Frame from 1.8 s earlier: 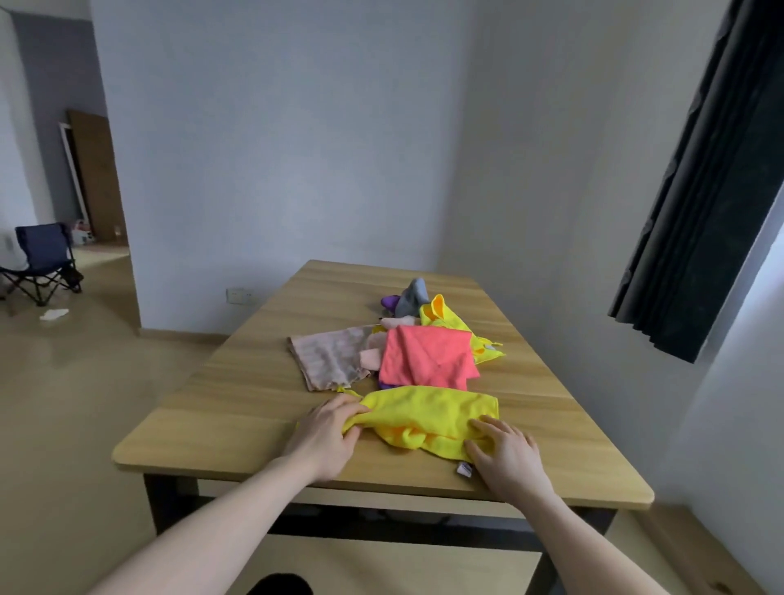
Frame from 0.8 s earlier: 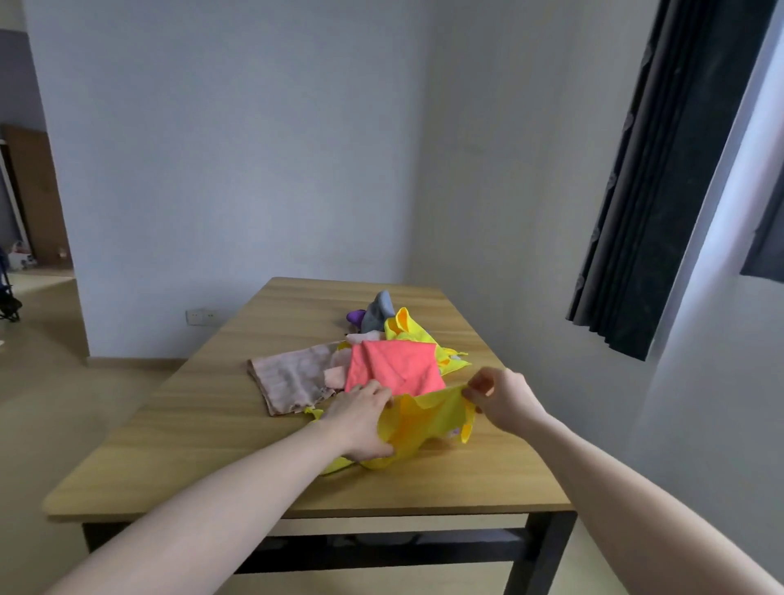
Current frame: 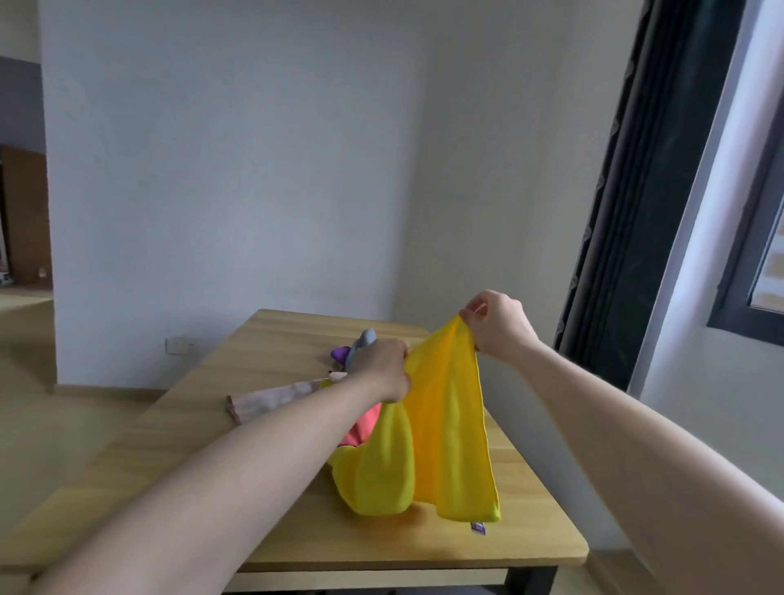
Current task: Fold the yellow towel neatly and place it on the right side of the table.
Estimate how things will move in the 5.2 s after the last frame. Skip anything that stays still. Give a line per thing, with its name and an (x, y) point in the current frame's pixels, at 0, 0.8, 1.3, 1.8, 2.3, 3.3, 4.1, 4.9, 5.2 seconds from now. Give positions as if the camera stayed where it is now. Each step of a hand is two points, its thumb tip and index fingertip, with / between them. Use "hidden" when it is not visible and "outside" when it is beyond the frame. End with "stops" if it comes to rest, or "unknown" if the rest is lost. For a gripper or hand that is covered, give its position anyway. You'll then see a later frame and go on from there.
yellow towel: (426, 436) (400, 409) (414, 403) (435, 347) (423, 485) (464, 312) (430, 507) (419, 488) (417, 489)
left hand: (401, 373)/(404, 367) (368, 349)/(371, 326) (332, 333)/(336, 335) (367, 273)/(368, 270) (354, 450)/(337, 457) (378, 239)/(388, 243) (353, 463)/(340, 469) (343, 443)/(337, 440) (336, 441)/(326, 434)
right hand: (465, 310)/(468, 313) (500, 332)/(490, 329) (514, 330)/(515, 338) (541, 293)/(531, 290) (549, 455)/(557, 475) (583, 282)/(572, 281) (535, 482)/(536, 481) (508, 458)/(513, 449) (503, 462)/(521, 456)

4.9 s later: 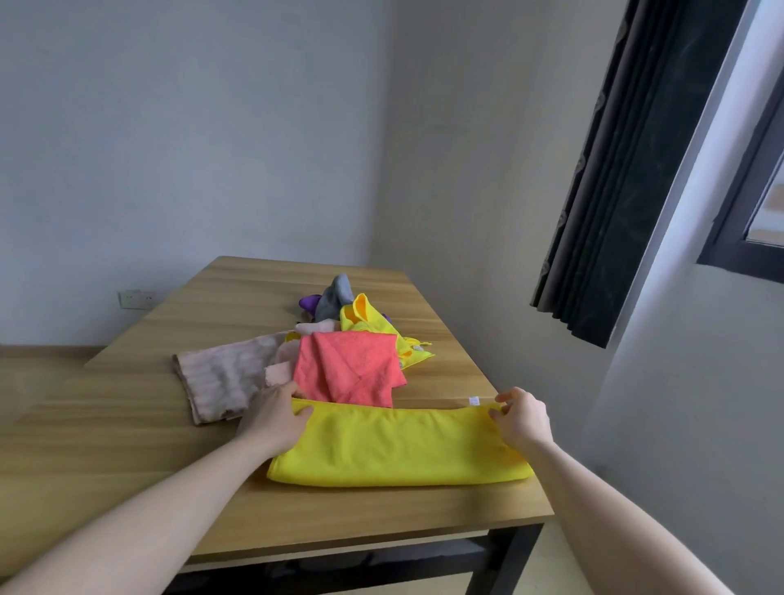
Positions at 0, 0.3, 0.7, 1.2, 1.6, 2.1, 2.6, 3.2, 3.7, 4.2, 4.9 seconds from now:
yellow towel: (398, 447) (396, 447) (408, 445) (436, 452) (420, 452) (377, 457) (368, 462) (378, 452) (394, 448) (374, 448) (354, 450)
left hand: (311, 403)/(303, 401) (303, 402)/(291, 394) (301, 395)/(292, 399) (326, 431)/(315, 419) (326, 433)/(316, 421) (318, 427)/(319, 419) (314, 418)/(317, 424) (334, 460)/(320, 423) (341, 455)/(340, 425) (342, 459)/(338, 421) (324, 439)/(332, 420)
right hand: (494, 409)/(501, 400) (490, 414)/(509, 407) (507, 416)/(513, 427) (521, 399)/(530, 390) (453, 380)/(456, 369) (357, 407)/(362, 389) (367, 406)/(364, 390) (410, 435)/(434, 425) (437, 429)/(439, 425) (398, 405)/(403, 391) (352, 424)/(357, 386)

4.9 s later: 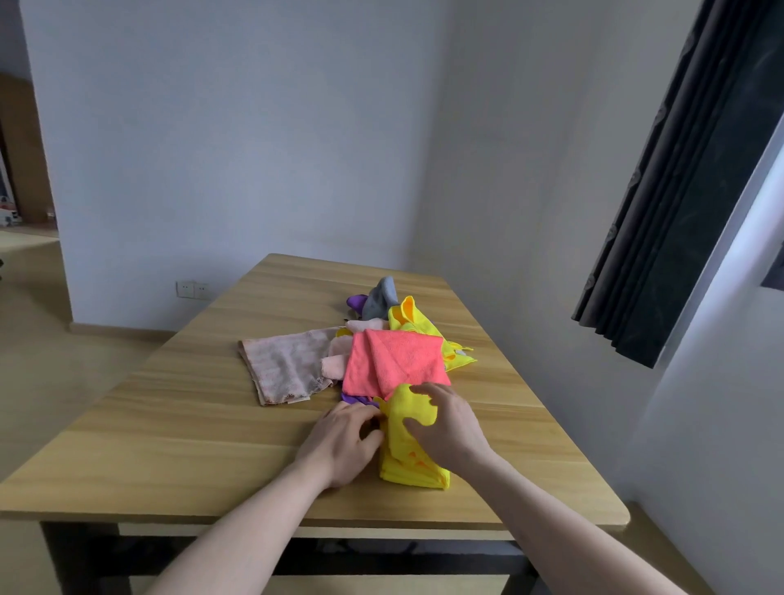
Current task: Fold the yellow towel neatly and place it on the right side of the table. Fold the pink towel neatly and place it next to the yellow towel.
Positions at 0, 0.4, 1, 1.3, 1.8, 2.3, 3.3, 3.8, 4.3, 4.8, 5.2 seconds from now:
yellow towel: (409, 442) (405, 440) (432, 450) (497, 454) (540, 448) (578, 457) (587, 465) stops
coral pink towel: (394, 362) (394, 362) (394, 362) (394, 362) (394, 362) (394, 362) (394, 362) (394, 362) (400, 364) (413, 370) (402, 391)
left hand: (379, 429)/(385, 413) (375, 430)/(382, 415) (365, 432)/(379, 418) (366, 434)/(379, 420) (366, 434)/(379, 422) (366, 434)/(378, 422) (369, 434)/(382, 418) (386, 408)/(394, 387) (385, 415)/(393, 395) (399, 368)/(404, 356) (387, 393)/(391, 401)
right hand: (407, 417)/(411, 383) (399, 442)/(400, 407) (423, 463)/(421, 424) (497, 463)/(486, 429) (511, 459)/(510, 425) (551, 468)/(540, 433) (435, 438)/(441, 412) stops

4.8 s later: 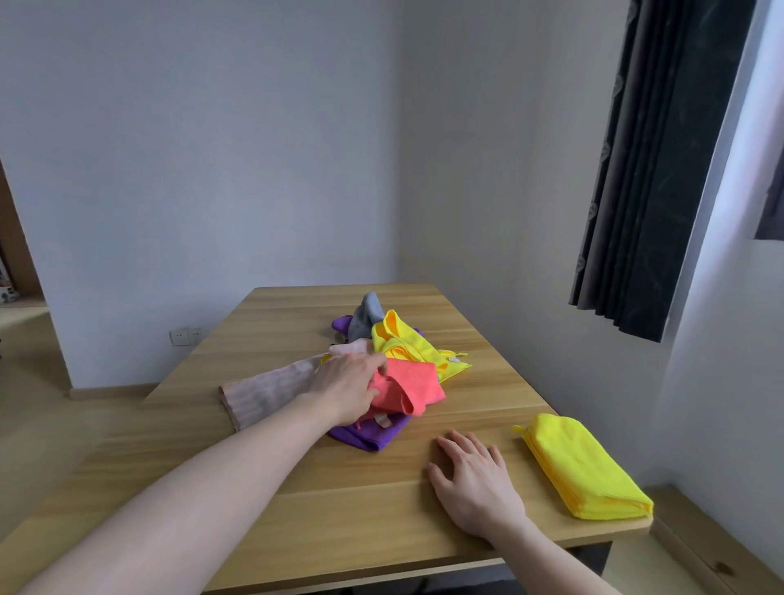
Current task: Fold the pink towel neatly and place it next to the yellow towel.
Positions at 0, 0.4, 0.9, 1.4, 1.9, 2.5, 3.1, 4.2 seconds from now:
coral pink towel: (398, 388) (390, 412) (388, 416) (385, 380) (386, 380) (398, 375) (404, 423) (397, 366)
left hand: (379, 389)/(384, 376) (370, 418)/(376, 426) (389, 374)/(388, 382) (399, 300)/(381, 312) (403, 230)/(377, 243) (374, 220)/(338, 219) (360, 296)/(329, 307) (285, 266)/(277, 279)
right hand: (429, 460)/(436, 433) (428, 459)/(435, 432) (429, 460)/(443, 427) (408, 426)/(428, 408) (381, 344)/(412, 318) (481, 317)/(461, 318) (481, 314)/(490, 324) (546, 277)/(512, 276)

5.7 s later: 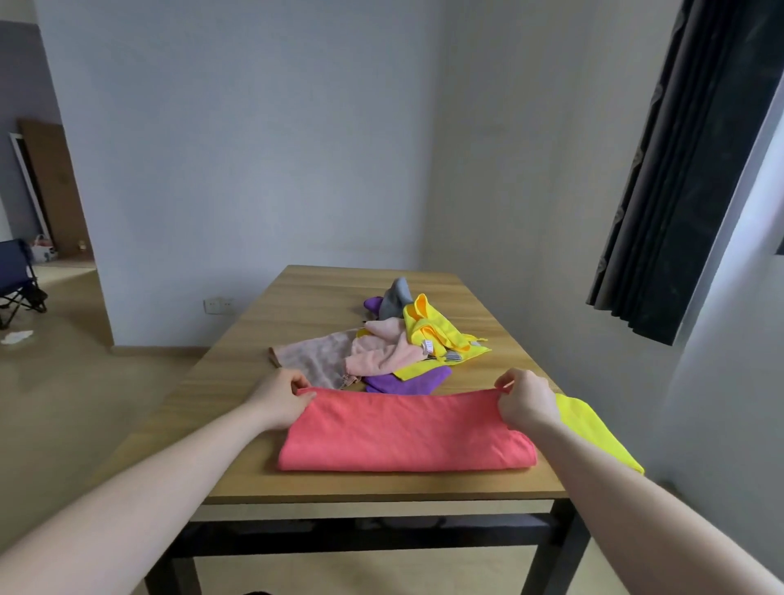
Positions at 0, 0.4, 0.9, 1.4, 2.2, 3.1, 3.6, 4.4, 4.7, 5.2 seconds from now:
coral pink towel: (407, 432) (400, 433) (390, 432) (398, 432) (400, 428) (393, 438) (393, 432) (392, 434) (401, 435) (417, 435)
left hand: (315, 392)/(311, 396) (315, 393)/(307, 400) (303, 398)/(300, 393) (300, 401)/(303, 396) (300, 395)/(299, 395) (315, 409)/(308, 396) (430, 439)/(411, 401) (300, 410)/(298, 394) (304, 421)/(304, 404) (313, 427)/(310, 402)
right hand: (511, 398)/(495, 387) (499, 403)/(499, 389) (488, 421)/(487, 400) (501, 418)/(499, 407) (500, 409)/(496, 407) (472, 422)/(470, 414) (463, 416)/(480, 392) (474, 415)/(496, 402) (483, 419)/(509, 415) (505, 416)/(516, 415)

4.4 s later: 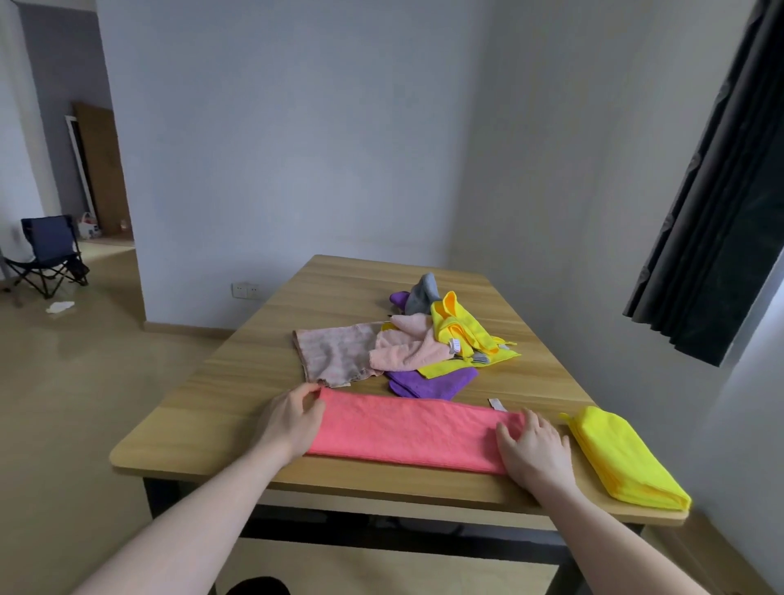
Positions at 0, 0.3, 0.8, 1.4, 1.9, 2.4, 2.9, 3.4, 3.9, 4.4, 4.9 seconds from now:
coral pink towel: (414, 433) (424, 435) (441, 437) (412, 428) (380, 429) (386, 430) (393, 429) (405, 426) (384, 428) (379, 428) (377, 429)
left hand: (321, 400)/(320, 383) (325, 412)/(325, 394) (334, 419)/(331, 393) (343, 419)/(339, 402) (337, 416)/(342, 407) (344, 410)/(336, 403) (350, 415)/(339, 402) (364, 428)/(341, 407) stops
right hand: (502, 422)/(526, 410) (512, 426)/(539, 425) (537, 426)/(549, 426) (443, 370)/(436, 370) (365, 396)/(365, 388) (439, 408)/(451, 391) (429, 424)/(439, 429) (448, 408)/(446, 396) (394, 396)/(394, 380) (374, 422)/(371, 411) (366, 416)/(363, 392)

